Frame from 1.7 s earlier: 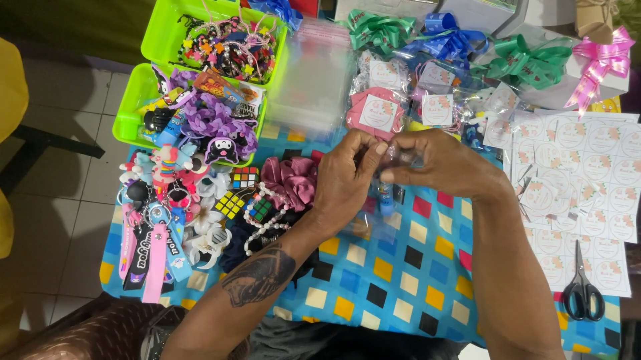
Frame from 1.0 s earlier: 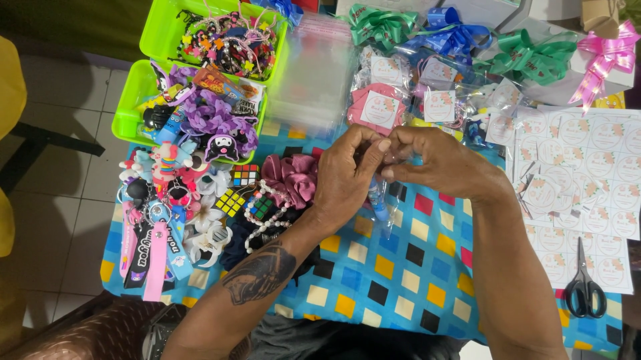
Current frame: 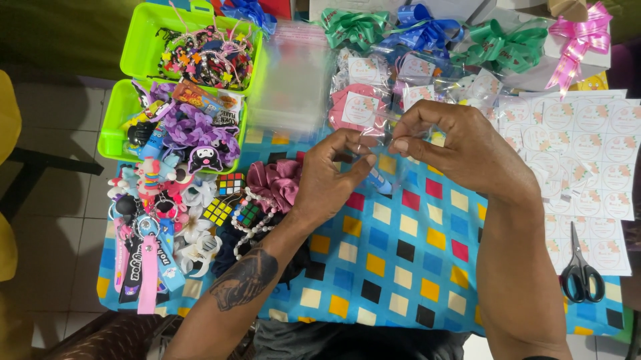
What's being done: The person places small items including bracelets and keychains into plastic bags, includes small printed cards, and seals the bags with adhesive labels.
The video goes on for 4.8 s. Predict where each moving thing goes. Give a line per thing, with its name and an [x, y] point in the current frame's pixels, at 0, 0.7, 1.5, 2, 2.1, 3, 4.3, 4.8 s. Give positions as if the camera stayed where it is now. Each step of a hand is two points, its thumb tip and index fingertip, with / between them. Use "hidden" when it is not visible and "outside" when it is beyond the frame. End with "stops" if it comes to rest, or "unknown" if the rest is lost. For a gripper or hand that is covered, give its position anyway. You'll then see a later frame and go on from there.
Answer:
clear plastic bag: [381, 165] [384, 153] [390, 151] [390, 151] [390, 150] [395, 148] [406, 135] [398, 137]
small blue tube: [377, 180] [382, 167] [389, 171] [388, 172] [385, 170] [386, 172] [363, 155] [368, 152]
left hand: [372, 156]/[372, 143] [371, 150]/[370, 146] [373, 157]/[372, 144] [371, 158]/[373, 141] [370, 156]/[373, 138] [373, 156]/[371, 136] [358, 144]/[360, 133] [362, 140]/[360, 140]
right hand: [394, 144]/[395, 142] [400, 136]/[401, 134] [403, 132]/[404, 131] [406, 129]/[407, 127] [408, 128]/[408, 128] [423, 117]/[421, 123] [447, 103]/[427, 102] [386, 67]/[396, 56]

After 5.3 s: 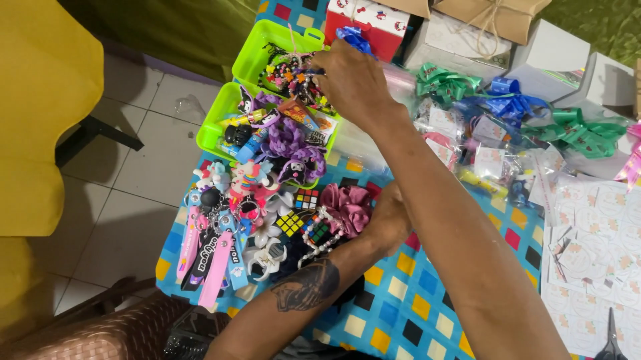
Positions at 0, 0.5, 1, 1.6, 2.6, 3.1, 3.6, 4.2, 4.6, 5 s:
clear plastic bag: [471, 189] [478, 193] [484, 198] [478, 206] [503, 209] [491, 206] [496, 210] [497, 209] [493, 195] [492, 203]
small blue tube: [433, 195] [437, 198] [440, 201] [436, 209] [444, 208] [437, 203] [441, 208] [444, 213] [456, 213] [449, 208]
pink beaded bracelet with orange charm: hidden [325, 62] [558, 113] [600, 199] [515, 203] [481, 205] [479, 211] [469, 209] stops
left hand: [421, 202]/[423, 192] [430, 204]/[442, 173] [440, 189]/[436, 191] [432, 192]/[434, 188] [438, 194]/[445, 184] [434, 190]/[436, 178] [437, 194]/[439, 185] [449, 208]/[452, 183] [451, 212]/[451, 190] [453, 210]/[457, 187]
right hand: [320, 77]/[313, 65] [330, 68]/[324, 58] [610, 101]/[603, 93] [639, 194]/[630, 188] [594, 204]/[523, 197] [517, 224]/[500, 200] [506, 231]/[486, 199] [527, 222]/[507, 197] [556, 196]/[563, 191] [538, 226]/[531, 200]

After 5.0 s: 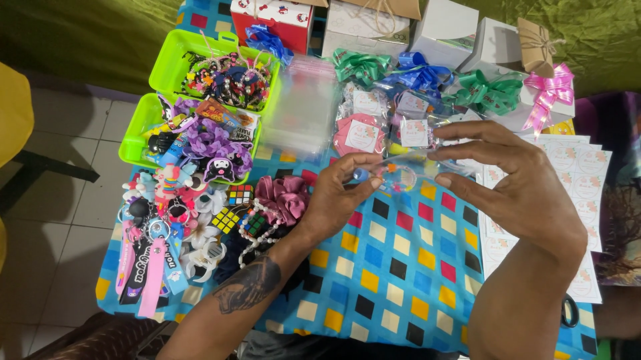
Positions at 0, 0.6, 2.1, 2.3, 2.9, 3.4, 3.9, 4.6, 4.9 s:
clear plastic bag: [406, 168] [408, 175] [404, 181] [404, 178] [405, 167] [410, 167] [413, 179] stops
small blue tube: [377, 181] [378, 186] [374, 192] [374, 191] [375, 189] [386, 187] [383, 194] [389, 196] [388, 197]
pink beaded bracelet with orange charm: [395, 177] [394, 181] [392, 185] [394, 181] [394, 178] [400, 172] [397, 184] [403, 187] [403, 187]
left hand: [380, 182]/[381, 161] [383, 185]/[385, 161] [380, 182]/[386, 165] [379, 181]/[381, 158] [377, 181]/[379, 160] [384, 177]/[380, 153] [387, 183]/[383, 163] [389, 189]/[392, 170] [388, 189]/[390, 171]
right hand: [439, 180]/[429, 157] [415, 185]/[406, 174] [401, 196]/[388, 179] [417, 189]/[401, 171] [444, 159]/[443, 148] [460, 165]/[454, 160] [518, 205]/[519, 179] [513, 197]/[522, 186] [528, 185]/[530, 189]

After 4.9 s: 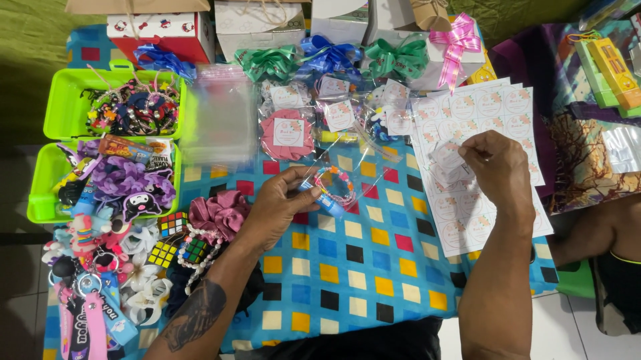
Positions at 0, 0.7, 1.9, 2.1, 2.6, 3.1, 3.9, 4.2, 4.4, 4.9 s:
clear plastic bag: [346, 176] [335, 169] [337, 168] [338, 169] [340, 168] [340, 169] [337, 168] [337, 166] [336, 168] [321, 156]
small blue tube: [324, 199] [314, 196] [318, 195] [319, 195] [319, 196] [317, 197] [315, 194] [313, 194] [313, 195] [301, 179]
pink beaded bracelet with orange charm: [335, 186] [324, 180] [328, 181] [328, 180] [329, 180] [329, 184] [320, 179] [317, 178] [317, 179] [308, 165]
small white printed card: [449, 157] [379, 104] [371, 105] [375, 112] [373, 121] [342, 161] [322, 181] [322, 180] [321, 182] [316, 165]
left hand: [320, 192]/[321, 173] [311, 183]/[309, 164] [315, 185]/[312, 165] [314, 186]/[312, 165] [312, 186]/[314, 164] [311, 188]/[313, 163] [310, 186]/[310, 162] [308, 185]/[307, 160] [306, 182]/[305, 160] [299, 174]/[294, 154]
right hand: [461, 150]/[464, 153] [393, 109]/[403, 75] [386, 114]/[384, 107] [386, 113]/[385, 103] [384, 115]/[381, 117] [370, 147]/[351, 149] [345, 189]/[331, 188] [350, 186]/[331, 172] [346, 187]/[332, 173] [333, 159]/[334, 137]

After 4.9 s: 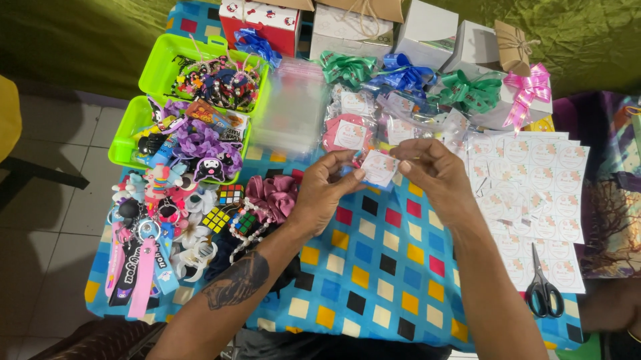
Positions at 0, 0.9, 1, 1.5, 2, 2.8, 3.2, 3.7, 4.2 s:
clear plastic bag: [386, 160] [376, 170] [377, 170] [377, 175] [382, 177] [380, 169] [375, 169] [387, 160] [417, 133]
small blue tube: [361, 177] hidden hidden hidden hidden [376, 183] [369, 183] [381, 174] [413, 144]
pink beaded bracelet with orange charm: [371, 165] [371, 180] [371, 180] hidden hidden [375, 167] [371, 168] [384, 159] [410, 130]
small white printed card: [379, 167] [374, 187] [375, 187] [375, 183] [381, 184] [379, 169] [376, 167] [391, 158] [427, 132]
left hand: [362, 171]/[358, 153] [355, 163]/[357, 150] [352, 164]/[349, 144] [364, 170]/[363, 152] [363, 167]/[363, 161] [371, 181]/[361, 161] [368, 181]/[357, 156] [364, 183]/[350, 144] [375, 195]/[382, 174]
right hand: [398, 165]/[401, 145] [404, 171]/[416, 168] [404, 172]/[411, 171] [397, 177]/[402, 159] [410, 177]/[409, 176] [390, 180]/[403, 159] [392, 184]/[400, 176] [403, 175]/[408, 169] [440, 150]/[443, 146]

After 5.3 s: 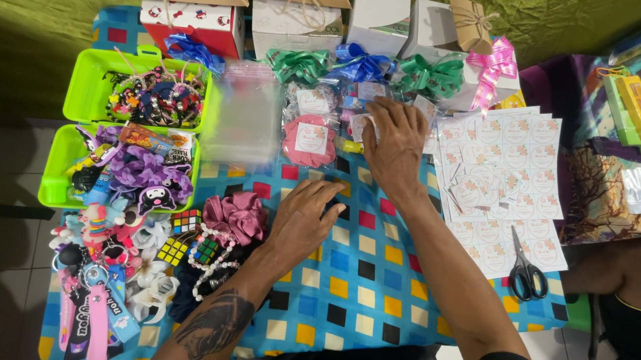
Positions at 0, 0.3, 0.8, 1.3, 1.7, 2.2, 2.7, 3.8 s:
clear plastic bag: hidden hidden hidden hidden hidden hidden [246, 127] [350, 183]
left hand: [343, 198]/[344, 186] [346, 201]/[344, 204] [353, 203]/[346, 201] [339, 196]/[337, 195] [344, 162]/[341, 166] [356, 184]/[354, 184] [361, 180]/[357, 187] [349, 162]/[360, 150]
right hand: [371, 120]/[367, 106] [345, 169]/[338, 175] [330, 187]/[329, 185] [323, 188]/[323, 183] [367, 163]/[354, 170] [261, 159]/[253, 144] [263, 154]/[267, 156] [367, 193]/[379, 168]

